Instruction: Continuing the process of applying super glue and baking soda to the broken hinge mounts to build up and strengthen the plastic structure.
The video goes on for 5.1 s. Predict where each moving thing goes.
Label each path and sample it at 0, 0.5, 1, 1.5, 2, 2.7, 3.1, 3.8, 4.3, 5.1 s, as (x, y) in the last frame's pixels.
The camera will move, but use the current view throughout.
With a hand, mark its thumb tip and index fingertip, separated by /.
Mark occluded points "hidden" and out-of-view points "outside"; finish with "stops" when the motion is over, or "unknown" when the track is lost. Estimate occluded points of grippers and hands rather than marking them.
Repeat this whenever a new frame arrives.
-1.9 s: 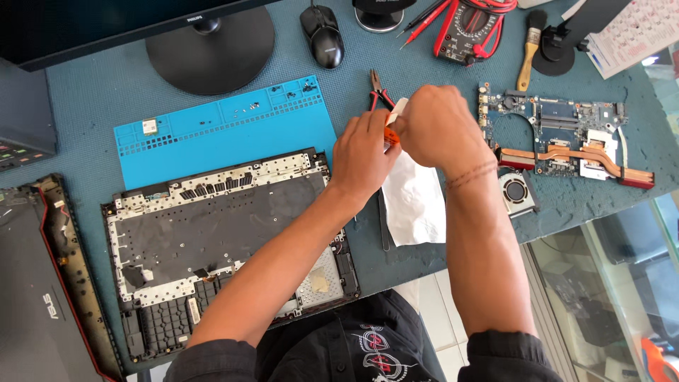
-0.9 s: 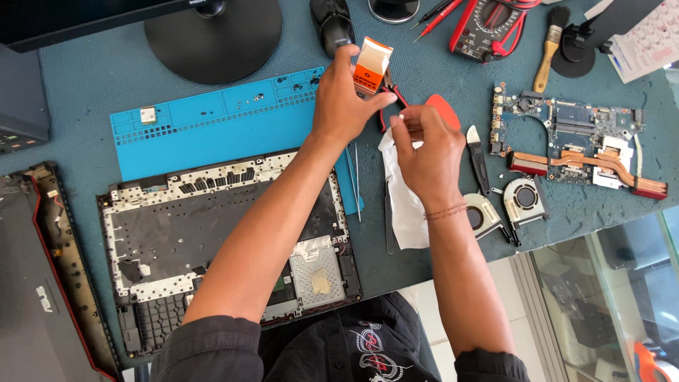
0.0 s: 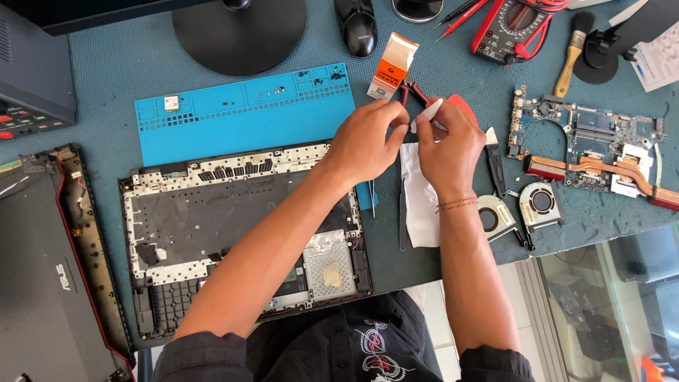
white tissue sheet: (421, 198) (421, 198) (429, 195) (389, 215) (384, 212) (411, 246) (414, 258) (409, 259) (400, 260) (397, 257)
left hand: (404, 129)/(404, 128) (401, 141)/(401, 138) (407, 192)/(411, 176) (378, 194)/(393, 176) (363, 190)/(381, 190) (403, 217)/(404, 203) (400, 219)/(402, 215) (397, 215)/(402, 213) (392, 223)/(394, 219) (388, 219)/(390, 220)
right hand: (424, 116)/(431, 101) (419, 116)/(442, 89) (437, 185)/(448, 183) (417, 193)/(421, 179) (410, 194)/(411, 193) (421, 220)/(426, 218) (426, 233)/(430, 239) (410, 221)/(408, 203) (406, 218)/(403, 213) (404, 218)/(403, 215)

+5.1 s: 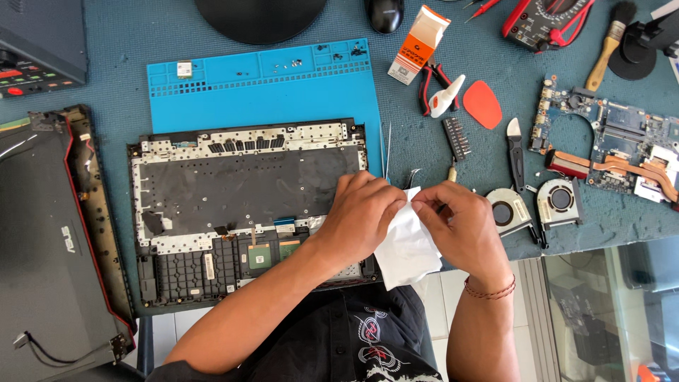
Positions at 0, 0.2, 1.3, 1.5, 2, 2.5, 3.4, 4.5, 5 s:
small twisted tissue scrap: hidden hidden hidden hidden (401, 208) (392, 212) (385, 214) (373, 212) (378, 217)
left hand: (400, 205)/(402, 206) (406, 212)/(406, 206) (418, 210)/(423, 179) (413, 204)/(418, 189) (398, 206)/(398, 203) (388, 217)/(385, 207) (380, 215)/(385, 211) (364, 207)/(367, 206) (375, 219)/(376, 218)
right hand: (417, 205)/(417, 201) (420, 202)/(417, 201) (432, 193)/(433, 187) (420, 199)/(416, 198) (404, 212)/(400, 208) (397, 215)/(400, 207) (390, 219)/(388, 207) (386, 208)/(381, 217) (386, 211)/(381, 224)

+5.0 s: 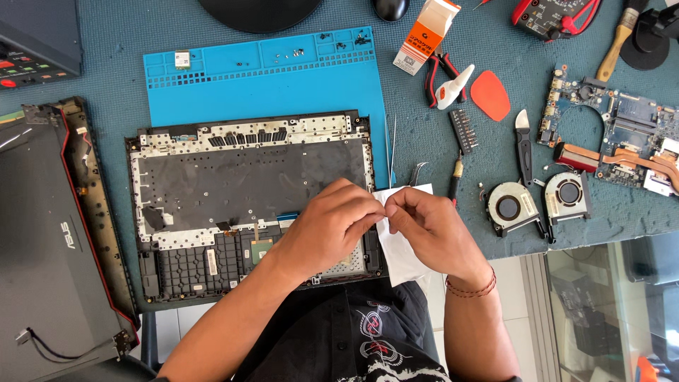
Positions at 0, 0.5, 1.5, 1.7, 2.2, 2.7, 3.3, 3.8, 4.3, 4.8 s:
small twisted tissue scrap: (384, 212) (383, 212) (378, 207) (377, 206) (387, 207) (390, 215) (403, 227) hidden hidden hidden
left hand: (382, 215)/(383, 214) (378, 212)/(379, 210) (373, 210)/(377, 207) (370, 209)/(374, 207) (377, 208)/(381, 204) (388, 215)/(386, 204) (399, 225)/(400, 227) (397, 214)/(396, 219) (404, 214)/(405, 216) (408, 213)/(411, 212)
right hand: (393, 206)/(387, 219) (383, 220)/(381, 207) (380, 210)/(388, 212) (379, 208)/(385, 209) (389, 216)/(388, 207) (391, 216)/(391, 216) (405, 232)/(402, 232) (410, 229)/(410, 230) (412, 228)/(411, 228) (420, 223)/(419, 223)

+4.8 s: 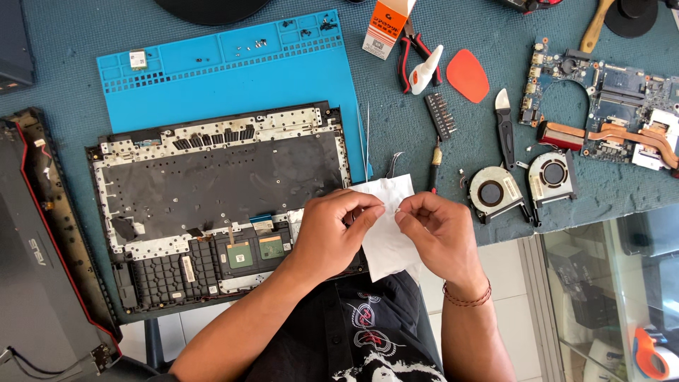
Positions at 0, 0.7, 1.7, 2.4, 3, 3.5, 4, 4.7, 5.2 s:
small twisted tissue scrap: hidden (386, 208) (372, 223) (367, 220) (369, 224) hidden hidden hidden (334, 179)
straight metal tweezers: (365, 140) (365, 140) (365, 140) (365, 140) (365, 140) (365, 140) (365, 140) (364, 129) (394, 177)
left hand: (381, 207)/(384, 207) (380, 206)/(384, 205) (366, 220)/(368, 224) (358, 218)/(359, 221) (363, 220)/(364, 225) (343, 210)/(347, 212) (357, 220)/(356, 219) (341, 199)/(347, 187) (326, 185)/(330, 171)
right hand: (398, 215)/(397, 215) (389, 216)/(387, 214) (376, 225)/(373, 230) (372, 221)/(371, 225) (372, 225)/(372, 231) (385, 215)/(385, 221) (397, 200)/(388, 200) (363, 162)/(370, 146) (373, 196)/(384, 182)

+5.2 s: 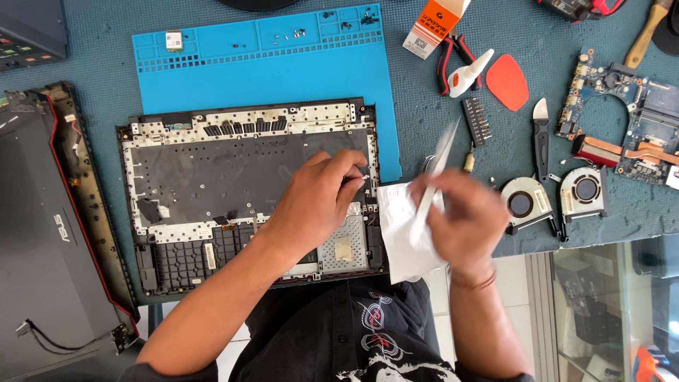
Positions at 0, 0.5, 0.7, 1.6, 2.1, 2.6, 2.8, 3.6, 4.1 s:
small twisted tissue scrap: (366, 177) (371, 189) (370, 190) (367, 188) (364, 186) (377, 206) (374, 205) (369, 179) (364, 160)
straight metal tweezers: (434, 180) (428, 193) (423, 204) (411, 214) (452, 194) (409, 194) (411, 195) (434, 159) (443, 144)
left hand: (357, 183)/(363, 168) (363, 194)/(367, 184) (362, 193)/(365, 187) (360, 190)/(360, 188) (355, 186)/(359, 185) (368, 207)/(377, 200) (364, 212)/(370, 194) (359, 179)/(357, 182) (355, 162)/(351, 168)
right hand: (408, 198)/(421, 184) (405, 200)/(423, 184) (394, 205)/(413, 196) (381, 205)/(397, 205) (423, 193)/(426, 185) (383, 210)/(383, 217) (386, 210)/(384, 218) (422, 164)/(401, 160) (408, 154)/(411, 135)

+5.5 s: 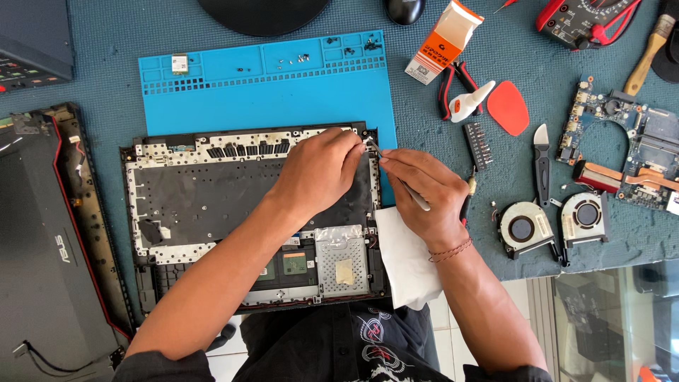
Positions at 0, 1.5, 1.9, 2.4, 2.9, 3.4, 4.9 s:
small twisted tissue scrap: (369, 144) hidden hidden hidden (384, 166) (386, 173) hidden
straight metal tweezers: (406, 184) (403, 176) (399, 182) (403, 189) (459, 161) (429, 184) (407, 171)
left hand: (362, 147)/(359, 149) (361, 137)/(360, 141) (361, 138)/(360, 143) (361, 143)/(362, 147) (377, 167)/(378, 165) (381, 174)/(383, 171) (359, 138)/(351, 142)
right hand: (384, 163)/(380, 165) (394, 157)/(385, 159) (387, 162)/(378, 164) (390, 168)/(381, 170) (434, 171)/(426, 163) (388, 175)/(391, 170) (383, 157)/(388, 148)

